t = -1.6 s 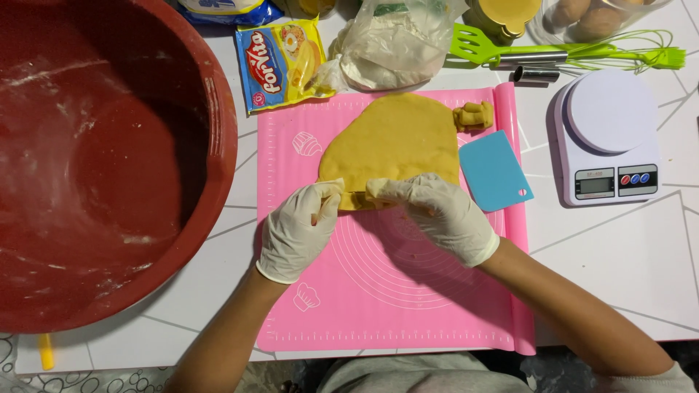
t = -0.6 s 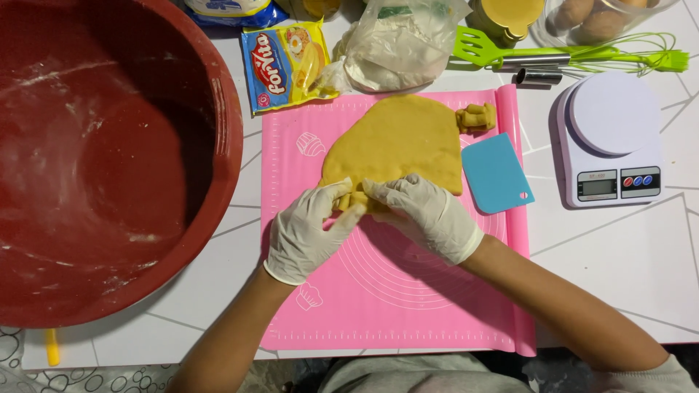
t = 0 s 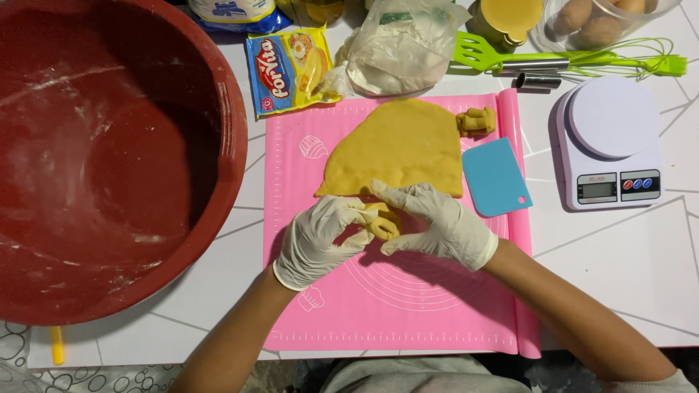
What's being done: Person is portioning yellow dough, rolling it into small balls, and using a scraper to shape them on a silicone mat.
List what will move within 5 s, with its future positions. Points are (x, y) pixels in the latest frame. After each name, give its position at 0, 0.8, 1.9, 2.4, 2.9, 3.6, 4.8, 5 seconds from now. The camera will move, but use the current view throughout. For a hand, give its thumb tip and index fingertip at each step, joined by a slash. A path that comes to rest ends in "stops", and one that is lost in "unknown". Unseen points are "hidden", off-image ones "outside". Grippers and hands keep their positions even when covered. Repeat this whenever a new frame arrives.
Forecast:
folded yellow dough lump: (379, 222) (412, 213) (418, 208) (417, 217) (419, 220) (419, 210) (422, 227) (429, 218)
left hand: (370, 223)/(362, 222) (421, 227)/(410, 194) (397, 206)/(397, 190) (403, 220)/(403, 206) (416, 219)/(416, 214) (397, 210)/(403, 201) (412, 228)/(404, 205) (406, 226)/(409, 203)
right hand: (379, 251)/(368, 184) (416, 206)/(407, 200) (423, 229)/(418, 177) (416, 232)/(416, 200) (413, 237)/(412, 203) (424, 227)/(427, 185) (418, 266)/(409, 202) (415, 247)/(412, 195)

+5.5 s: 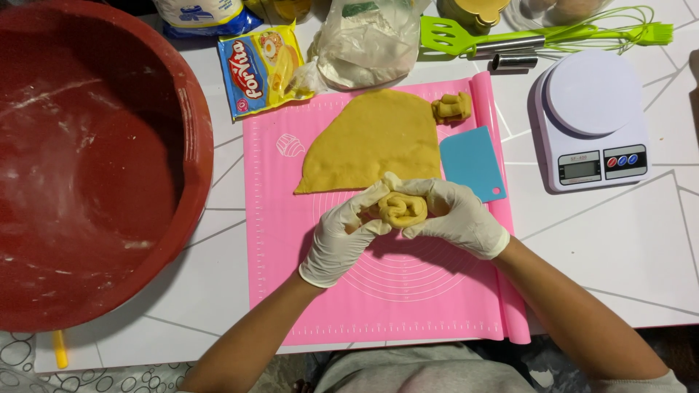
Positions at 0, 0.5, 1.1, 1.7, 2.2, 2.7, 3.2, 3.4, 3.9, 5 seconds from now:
folded yellow dough lump: (402, 209) (398, 209) (396, 210) (384, 207) (386, 207) (386, 207) (390, 209) (391, 211) (395, 216) (600, 87)
left hand: (389, 225)/(383, 191) (384, 232)/(383, 189) (396, 218)/(396, 204) (371, 200)/(382, 185) (371, 201)/(385, 185) (372, 201)/(384, 185) (379, 206)/(389, 190) (387, 208)/(387, 188) (390, 212)/(393, 198) (377, 209)/(392, 189)
right hand: (387, 244)/(386, 191) (383, 226)/(389, 190) (386, 226)/(390, 195) (566, 163)/(551, 177) (619, 174)/(611, 156) (607, 181)/(603, 154) (520, 202)/(519, 198) (421, 236)/(418, 194) (396, 241)/(392, 190) (586, 107)/(629, 64)

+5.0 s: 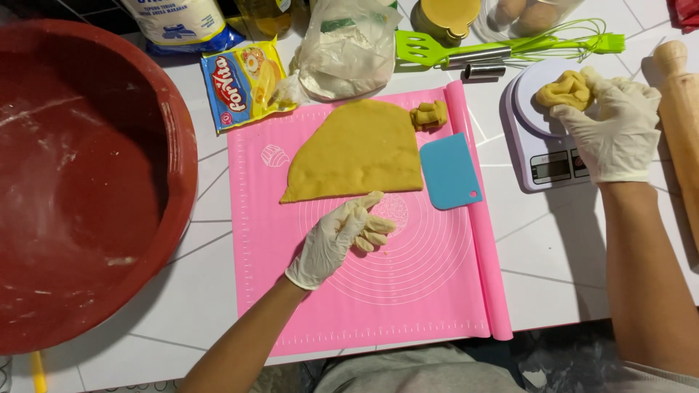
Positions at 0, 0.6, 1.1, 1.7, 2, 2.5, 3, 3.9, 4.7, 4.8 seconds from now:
folded yellow dough lump: (564, 93) (565, 96) (565, 95) (527, 116) (406, 219) (406, 226) (403, 225) (401, 228) (392, 217) (393, 216)
blue plastic dough scraper: (451, 171) (451, 171) (451, 171) (451, 171) (451, 171) (449, 170) (438, 215) (417, 210) (483, 187) (477, 173)
left hand: (361, 212)/(376, 194) (362, 211)/(389, 206) (363, 212)/(389, 210) (364, 217)/(379, 198) (391, 237)/(384, 196) (415, 245)/(410, 192) (417, 246)/(410, 203) (415, 241)/(403, 211) (400, 232)/(396, 194) (396, 234)/(395, 193)
right hand: (553, 111)/(588, 71) (644, 69)/(628, 71) (570, 107)/(596, 76) (513, 141)/(526, 97) (407, 230)/(400, 193) (438, 203)/(468, 136) (444, 237)/(455, 195) (430, 242)/(431, 225) (485, 203)/(490, 196) (480, 188)/(486, 179)

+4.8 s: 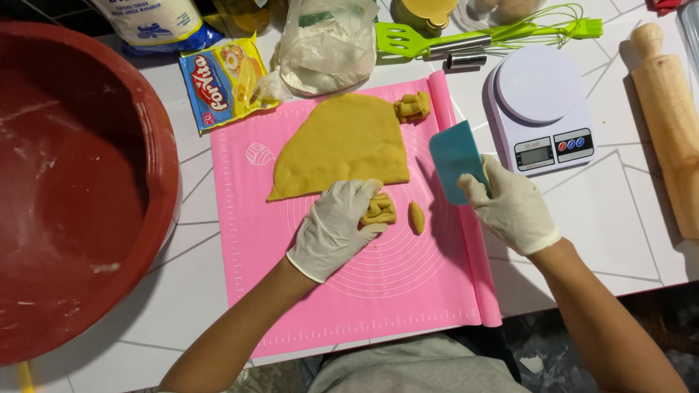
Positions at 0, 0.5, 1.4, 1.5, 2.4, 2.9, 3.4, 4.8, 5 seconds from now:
folded yellow dough lump: (378, 210) (381, 201) (549, 87) (550, 84) stops
blue plastic dough scraper: (459, 163) (431, 152) (435, 158) stops
left hand: (382, 227)/(379, 187) (389, 221)/(378, 189) (382, 198)/(385, 211) (380, 198)/(388, 205) (369, 189)/(385, 191) (371, 193)/(385, 193) (370, 193)/(384, 191) stops
right hand: (462, 178)/(469, 168) (416, 195)/(424, 151) (553, 84)/(548, 71) (561, 79)/(565, 64) (610, 59)/(597, 61) (583, 85)/(588, 54) (561, 91)/(578, 59) (548, 111)/(552, 83) (540, 102)/(551, 60)

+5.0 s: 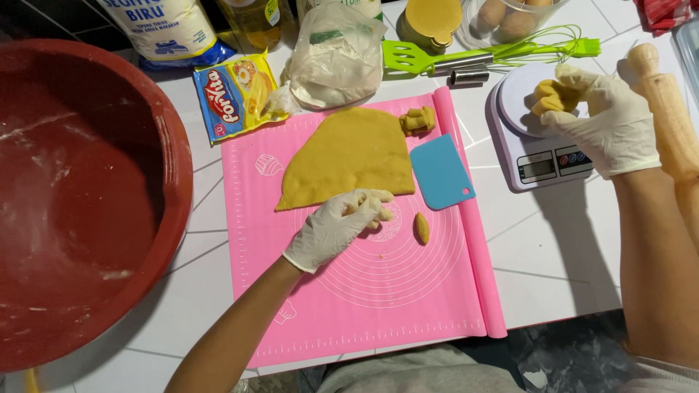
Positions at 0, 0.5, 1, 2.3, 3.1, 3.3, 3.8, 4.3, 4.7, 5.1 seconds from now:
folded yellow dough lump: (555, 98) (390, 217) (392, 222) (393, 228) (389, 236) (384, 241) (371, 223) (393, 215) (461, 180) (552, 102)
blue plastic dough scraper: (442, 171) (442, 171) (442, 171) (443, 197) (398, 215) (388, 211) (454, 187) (500, 161) stops
oblong yellow dough offcut: (422, 228) (424, 226) (426, 225) (424, 143) stops
left hand: (377, 200)/(391, 201) (402, 243)/(388, 189) (396, 240)/(391, 201) (398, 242)/(394, 210) (391, 250)/(388, 225) (385, 253)/(381, 230) (377, 239)/(368, 212) (404, 234)/(391, 199) (419, 224)/(406, 199) (399, 231)/(394, 228)
right hand: (544, 119)/(555, 79) (388, 237)/(374, 201) (423, 234)/(426, 222) (454, 214)/(459, 188) (413, 251)/(419, 231) (403, 244)/(410, 227) (453, 198)/(468, 195) (424, 217)/(439, 147) (453, 199)/(444, 161) (555, 98)/(561, 89)

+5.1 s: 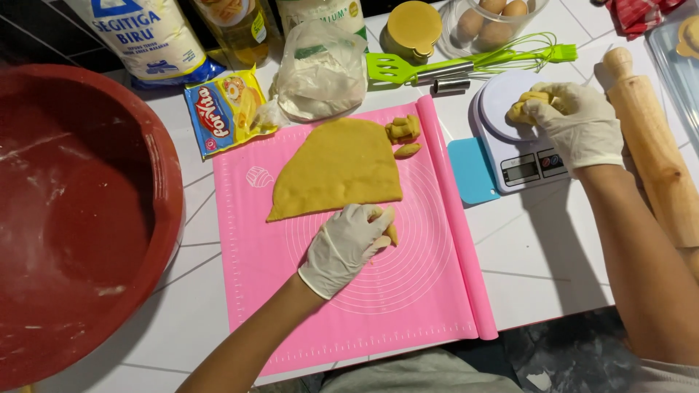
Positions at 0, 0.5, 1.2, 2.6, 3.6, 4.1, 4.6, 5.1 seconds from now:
oblong yellow dough offcut: (391, 233) (414, 199) (406, 169) stops
small pinch of yellow dough: hidden hidden hidden (394, 130) (532, 96) (537, 100) stops
left hand: (387, 237)/(380, 234) (424, 198)/(395, 204) (378, 195)/(372, 187) (369, 212)/(370, 200) (371, 207)/(372, 192) stops
right hand: (531, 103)/(536, 94) (601, 131)/(580, 144) (568, 154)/(562, 147) (394, 143)/(391, 127) (540, 109)/(538, 93) (603, 50)/(599, 71) (598, 54)/(578, 65) (586, 64)/(588, 69)

